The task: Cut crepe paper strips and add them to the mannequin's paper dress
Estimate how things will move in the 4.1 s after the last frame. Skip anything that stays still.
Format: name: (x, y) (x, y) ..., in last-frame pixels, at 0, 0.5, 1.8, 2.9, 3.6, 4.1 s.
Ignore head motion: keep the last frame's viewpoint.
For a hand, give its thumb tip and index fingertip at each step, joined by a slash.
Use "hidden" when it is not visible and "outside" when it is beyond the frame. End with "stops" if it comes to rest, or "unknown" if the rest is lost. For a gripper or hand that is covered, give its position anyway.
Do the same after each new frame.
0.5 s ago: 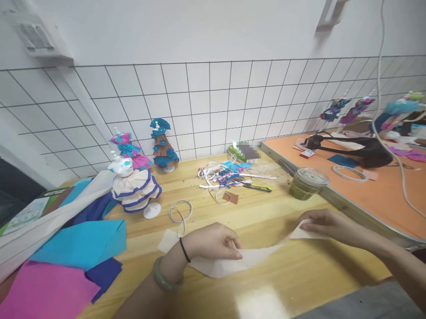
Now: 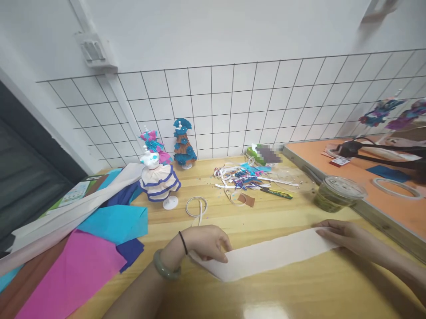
cream crepe paper strip: (266, 255) (243, 251) (266, 221) stops
mannequin in cream dress with blue trim: (159, 180) (159, 180) (159, 179) (187, 172) (198, 177) (204, 180)
left hand: (226, 265)/(231, 257) (179, 239)/(177, 245) (184, 195)/(183, 187) (177, 190)/(177, 186) (176, 216)/(185, 214) (168, 223)/(189, 220)
right hand: (317, 228)/(316, 235) (301, 220)/(300, 223) (307, 219)/(305, 219) (248, 193)/(247, 191) (211, 139)/(205, 146) (210, 148)/(208, 148)

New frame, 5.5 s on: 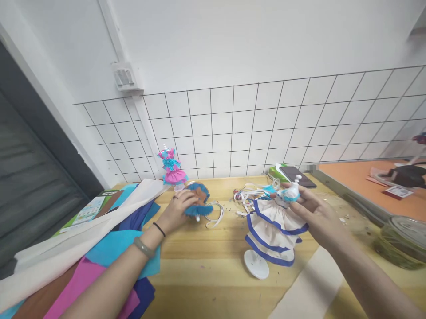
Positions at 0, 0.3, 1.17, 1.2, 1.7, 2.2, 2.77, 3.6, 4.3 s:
mannequin in cream dress with blue trim: (274, 228) (275, 226) (275, 224) (275, 224) (275, 222) (275, 223) (273, 229) (237, 238) (234, 242)
mannequin in teal and brown dress: (197, 199) (195, 171) (197, 162) stops
left hand: (194, 210)/(202, 201) (196, 172)/(196, 164) (196, 165)/(195, 157) (196, 165)/(195, 157) (195, 163)/(196, 158) (196, 163)/(196, 157) (192, 168)/(190, 158) (233, 232)/(227, 202) (229, 223)/(229, 207)
right hand: (287, 200)/(282, 182) (288, 198)/(282, 181) (288, 199)/(281, 180) (288, 200)/(280, 180) (288, 198)/(279, 183) (288, 198)/(280, 179) (286, 200)/(278, 181) (243, 214)/(239, 184) (234, 228)/(228, 209)

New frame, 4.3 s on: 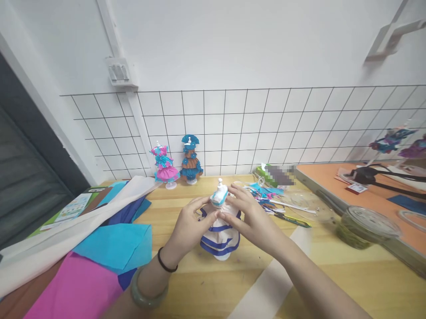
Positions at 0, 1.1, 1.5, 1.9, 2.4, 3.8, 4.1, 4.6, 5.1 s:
mannequin in cream dress with blue trim: (220, 227) (222, 224) (229, 221) (227, 222) (229, 222) (225, 226) (225, 226) (226, 225) (228, 223)
left hand: (217, 212)/(217, 197) (215, 213)/(222, 204) (215, 210)/(220, 200) (225, 220)/(224, 205) (214, 207)/(212, 194) (216, 206)/(216, 202) (217, 208)/(217, 200) (215, 206)/(217, 202) (209, 213)/(222, 207)
right hand: (221, 214)/(217, 200) (214, 216)/(208, 206) (228, 208)/(222, 204) (228, 214)/(221, 205) (228, 215)/(227, 211) (228, 226)/(218, 210) (228, 224)/(219, 211) (227, 220)/(222, 212) (231, 216)/(226, 210)

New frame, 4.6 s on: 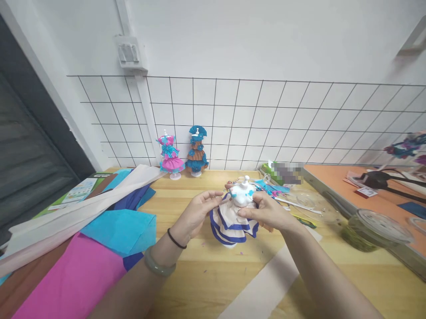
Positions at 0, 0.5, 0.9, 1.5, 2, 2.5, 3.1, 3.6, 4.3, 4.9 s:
mannequin in cream dress with blue trim: (234, 218) (236, 216) (237, 215) (237, 216) (237, 216) (236, 216) (232, 214) (230, 218) (231, 214) (231, 207)
left hand: (224, 198)/(225, 194) (217, 205)/(231, 200) (217, 208)/(230, 202) (219, 207)/(227, 201) (216, 207)/(229, 202) (215, 206)/(226, 205) (210, 208)/(229, 192) (232, 206)/(236, 198) (227, 203)/(233, 194) (212, 194)/(215, 177)
right hand: (237, 213)/(231, 205) (240, 209)/(234, 203) (240, 209)/(233, 203) (240, 208)/(233, 202) (239, 208)/(239, 207) (239, 209)/(234, 204) (239, 208)/(234, 202) (238, 207)/(227, 197) (233, 202)/(224, 195) (237, 192)/(229, 188)

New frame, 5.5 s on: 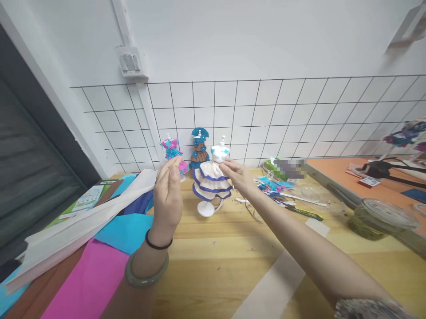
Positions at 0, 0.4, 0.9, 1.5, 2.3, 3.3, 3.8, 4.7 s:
cream crepe paper strip: (277, 284) (277, 284) (277, 284) (284, 271) (247, 251) (251, 253) (256, 250) (262, 245)
mannequin in cream dress with blue trim: (213, 179) (194, 185) stops
left hand: (175, 169)/(185, 157) (170, 164)/(177, 158) (185, 172)/(183, 163) (174, 168)/(170, 156) (236, 238)/(233, 201) (227, 236)/(238, 223) (218, 231)/(224, 221) (249, 272)/(243, 241)
right hand: (220, 167)/(213, 165) (197, 175)/(192, 174) (199, 175)/(197, 167) outside/(248, 300) (258, 247)/(258, 244) (265, 249)/(256, 239) (318, 251)/(308, 249) (293, 273)/(281, 240)

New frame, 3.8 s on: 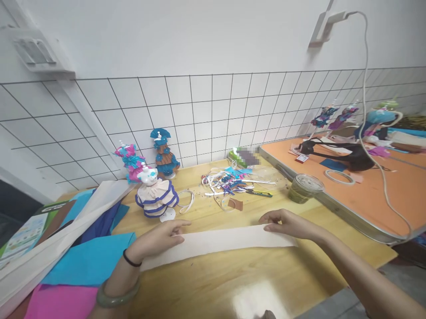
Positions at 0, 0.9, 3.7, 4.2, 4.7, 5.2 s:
dark blue crepe paper sheet: (100, 225) (100, 225) (110, 263) (87, 293) (147, 277) (203, 261)
left hand: (185, 237)/(192, 223) (218, 260)/(212, 234) (96, 266)/(85, 251) (80, 243)/(85, 243) unknown
right hand: (265, 228)/(260, 227) (250, 250)/(241, 225) unknown

